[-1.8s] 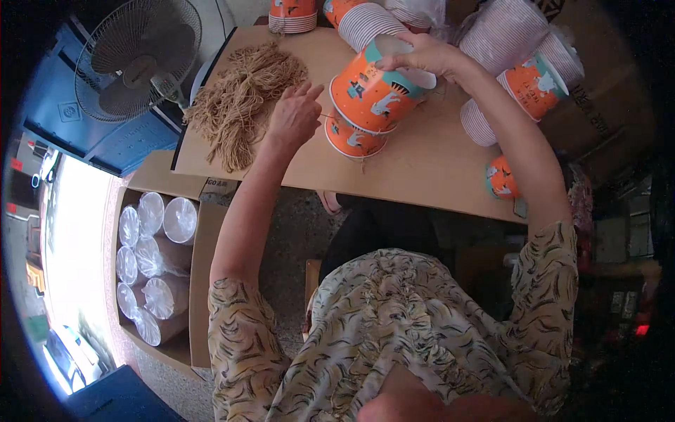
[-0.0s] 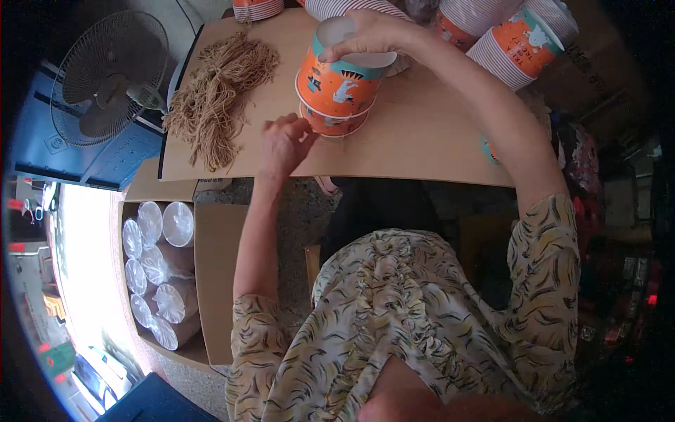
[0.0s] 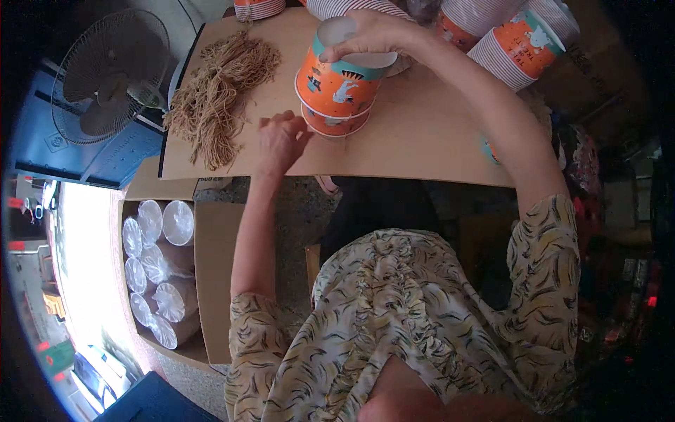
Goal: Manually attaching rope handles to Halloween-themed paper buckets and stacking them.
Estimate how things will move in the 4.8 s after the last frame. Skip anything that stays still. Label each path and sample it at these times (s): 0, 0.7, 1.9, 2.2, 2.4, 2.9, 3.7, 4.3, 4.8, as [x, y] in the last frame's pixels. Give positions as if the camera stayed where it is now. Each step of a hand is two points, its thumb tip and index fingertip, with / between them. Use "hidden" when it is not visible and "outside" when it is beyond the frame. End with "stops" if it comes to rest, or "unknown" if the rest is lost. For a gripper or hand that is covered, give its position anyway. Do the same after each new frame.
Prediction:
orange Halloween paper bucket with rope handle: [343, 74] [345, 80] [338, 95] [339, 97] [344, 94] [347, 94] [344, 94] [355, 98] [351, 100]
left hand: [310, 132]/[304, 130] [308, 138]/[302, 132] [297, 108]/[301, 108] [299, 115]/[300, 112] [320, 133]/[313, 126] [339, 140]/[332, 135] [341, 139]/[335, 136] [320, 112]/[307, 102] [304, 104]/[298, 97]
right hand: [328, 64]/[342, 35] [325, 75]/[336, 49] [320, 98]/[344, 46] [330, 105]/[339, 45] [334, 100]/[346, 44] [333, 96]/[355, 44] [334, 95]/[353, 44] [359, 105]/[360, 45] [348, 107]/[359, 49]

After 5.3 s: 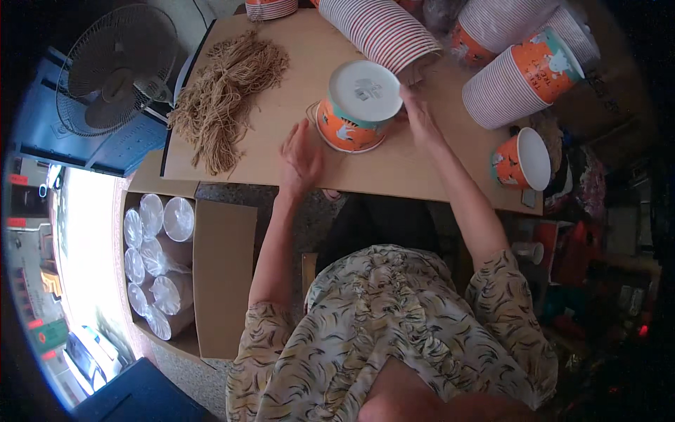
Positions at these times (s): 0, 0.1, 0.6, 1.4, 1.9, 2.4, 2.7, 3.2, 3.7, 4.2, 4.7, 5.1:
left hand: [317, 148]/[305, 121] [330, 153]/[310, 118] [346, 159]/[314, 112] [349, 157]/[320, 109] [332, 144]/[310, 121] [343, 129]/[349, 121] [346, 129]/[353, 123] [346, 130]/[354, 125] [332, 127]/[343, 124] [341, 133]/[345, 125] [352, 144]/[354, 139] [340, 144]/[349, 144]
right hand: [400, 88]/[394, 84] [407, 93]/[393, 89] [392, 99]/[379, 98] [377, 126]/[386, 69] [370, 106]/[361, 44] [358, 85]/[357, 43] [367, 84]/[351, 46] [354, 80]/[362, 44] [363, 78]/[372, 44] [370, 84]/[358, 50] [364, 98]/[360, 53] [362, 103]/[357, 59]

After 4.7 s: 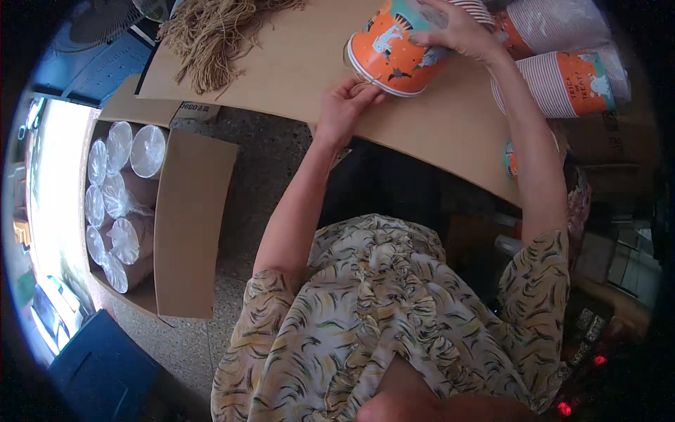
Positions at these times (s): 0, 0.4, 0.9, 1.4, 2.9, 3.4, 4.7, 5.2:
orange Halloween paper bucket with rope handle: hidden hidden hidden hidden [480, 42] [461, 42] [455, 42] [461, 39]
left hand: [375, 86]/[377, 82] [361, 84]/[369, 87] [359, 86]/[364, 85] [322, 59]/[318, 48] [481, 30]/[495, 20] [458, 33]/[487, 28] [451, 25]/[485, 29] [460, 34]/[483, 26]
right hand: [412, 37]/outside [409, 41]/outside [408, 51]/[405, 1] [382, 65]/[388, 6] [450, 32]/[454, 32] [469, 50]/[480, 48] [472, 41]/[468, 38] [475, 47]/[483, 36]

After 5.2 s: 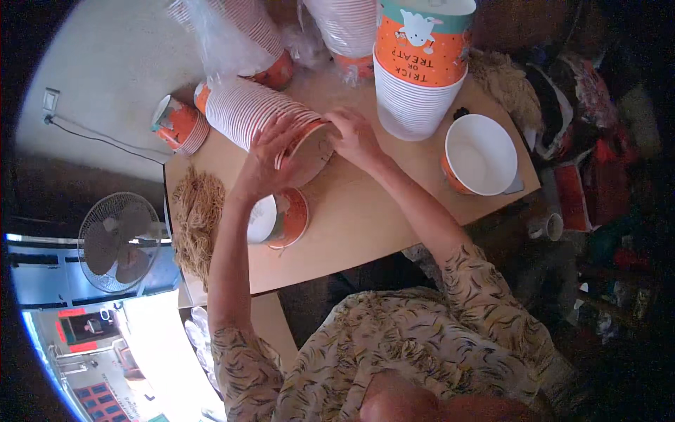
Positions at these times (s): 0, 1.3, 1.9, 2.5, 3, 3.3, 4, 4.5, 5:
orange Halloween paper bucket with rope handle: [307, 154] [326, 152] [357, 176] [344, 226] [352, 273] [339, 278] [333, 139] [295, 161] [282, 218]
left hand: [298, 158]/[303, 128] [303, 166]/[297, 155] [304, 196]/[304, 182] [336, 293]/[292, 219] [337, 306]/[321, 225] [313, 304]/[309, 233] [268, 239]/[256, 231] [280, 244]/[268, 235] [323, 293]/[317, 284]
right hand: [332, 131]/[326, 116] [353, 123]/[355, 119] [383, 158]/[377, 155] [407, 213]/[389, 213] [383, 317]/[344, 187] [355, 301]/[333, 193] [347, 60]/[335, 53] [290, 103]/[288, 89] [306, 154]/[293, 102]

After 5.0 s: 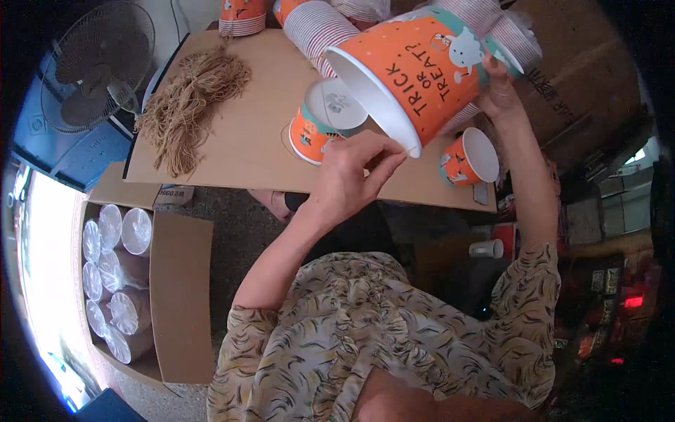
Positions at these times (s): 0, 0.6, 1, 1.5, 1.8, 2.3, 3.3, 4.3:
orange Halloween paper bucket with rope handle: [413, 79] [428, 84] [387, 69] [382, 49] [392, 43] [375, 72] [340, 109] [329, 117]
left hand: [398, 160]/[398, 149] [367, 115]/[384, 120] [322, 80]/[330, 75] [306, 56]/[315, 38] [285, 40]/[301, 29] [301, 69]/[310, 69] [288, 111]/[295, 111] [303, 140]/[305, 144]
right hand: [485, 56]/[447, 39] [496, 78]/[465, 50] [462, 41]/[423, 42] [443, 33]/[412, 25] [448, 32]/[425, 28] [416, 59]/[399, 43] [370, 114]/[350, 59] [344, 121]/[333, 71]

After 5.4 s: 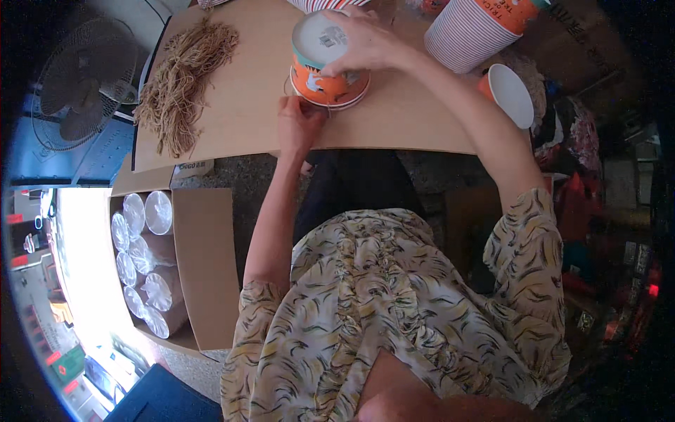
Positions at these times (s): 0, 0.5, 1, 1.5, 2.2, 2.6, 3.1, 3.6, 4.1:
orange Halloween paper bucket with rope handle: [329, 61] [328, 64] [329, 65] [332, 65] [327, 64] [302, 68] [276, 74] stops
left hand: [319, 111]/[308, 104] [317, 106]/[298, 92] [318, 108]/[300, 94] [330, 115]/[322, 107] [301, 103]/[290, 93] [271, 79]/[252, 58] [325, 23]/[334, 4] [348, 10]/outside [348, 9]/outside
right hand: [324, 73]/[319, 17] [330, 75]/[339, 11] [339, 70]/[339, 11] [339, 69]/[338, 13] [339, 70]/[337, 15] [336, 52]/[323, 55] [374, 12]/[364, 19] [355, 11]/[352, 17] [385, 21]/[388, 14]

